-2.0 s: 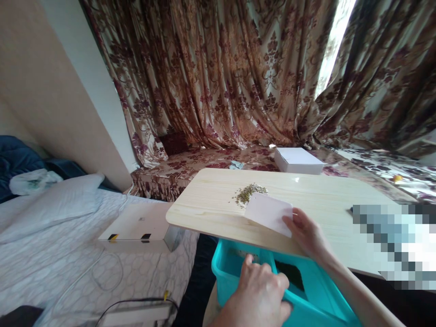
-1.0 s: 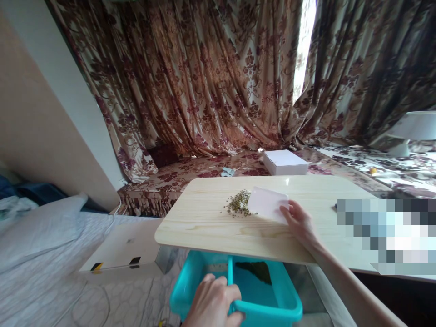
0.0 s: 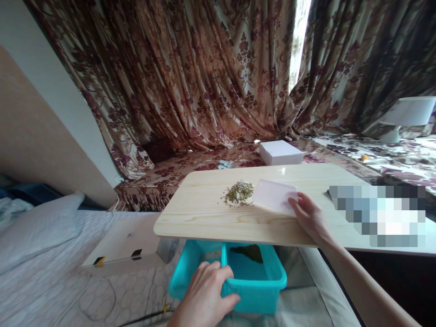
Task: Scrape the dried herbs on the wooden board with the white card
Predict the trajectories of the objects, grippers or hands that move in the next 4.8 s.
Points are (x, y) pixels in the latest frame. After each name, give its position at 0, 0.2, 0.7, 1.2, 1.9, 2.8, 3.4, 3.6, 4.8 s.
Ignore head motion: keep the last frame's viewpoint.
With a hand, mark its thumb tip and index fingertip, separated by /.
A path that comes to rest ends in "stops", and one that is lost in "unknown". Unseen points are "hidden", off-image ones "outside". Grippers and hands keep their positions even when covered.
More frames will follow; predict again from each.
white card: (275, 197) (274, 197) (274, 197) (273, 198) (271, 202) (267, 197) (273, 211) (268, 208) (268, 202)
right hand: (289, 199)/(288, 197) (288, 199)/(287, 197) (288, 198)/(287, 195) (288, 199)/(286, 197) (286, 202)/(285, 198) (281, 199)/(280, 196) (288, 212)/(286, 210) (283, 209)/(281, 208) (281, 203)/(282, 201)

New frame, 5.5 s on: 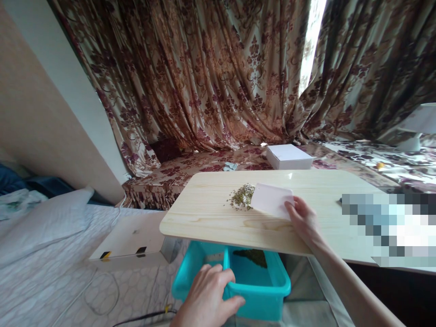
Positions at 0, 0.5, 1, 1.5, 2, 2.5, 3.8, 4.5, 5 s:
white card: (272, 201) (270, 202) (269, 203) (275, 201) (274, 203) (273, 203) (266, 203) (263, 207) (261, 212)
right hand: (286, 202)/(284, 199) (285, 203)/(283, 201) (284, 203)/(282, 201) (289, 202)/(287, 198) (288, 203)/(286, 200) (288, 204)/(286, 201) (280, 204)/(279, 202) (278, 205)/(276, 204) (273, 209)/(271, 210)

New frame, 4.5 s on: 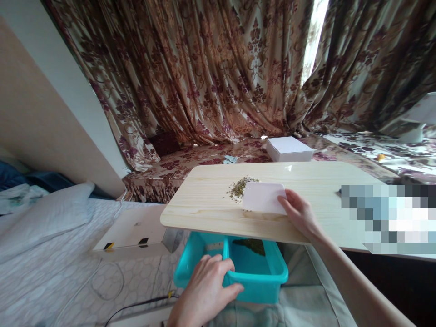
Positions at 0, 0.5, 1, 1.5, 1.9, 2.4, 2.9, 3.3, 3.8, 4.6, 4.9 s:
white card: (264, 198) (261, 204) (266, 208) (282, 191) (286, 189) (285, 191) (284, 193) stops
left hand: (237, 286)/(235, 277) (235, 285)/(234, 276) (236, 288)/(234, 275) (240, 290)/(237, 273) (242, 277)/(240, 272) (239, 278)/(238, 271) (239, 280)/(238, 273) (239, 280)/(238, 274) stops
right hand: (279, 197)/(276, 195) (274, 200)/(271, 201) (280, 202)/(278, 202) (296, 196)/(295, 192) (304, 193)/(301, 189) (302, 195)/(298, 191) (300, 195)/(297, 190) stops

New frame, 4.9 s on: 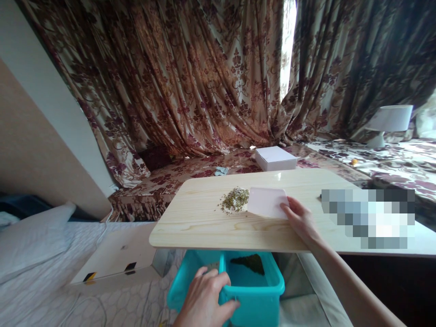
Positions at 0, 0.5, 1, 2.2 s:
right hand: (281, 204)/(278, 199) (280, 203)/(277, 198) (272, 202)/(268, 197) (273, 202)/(269, 197)

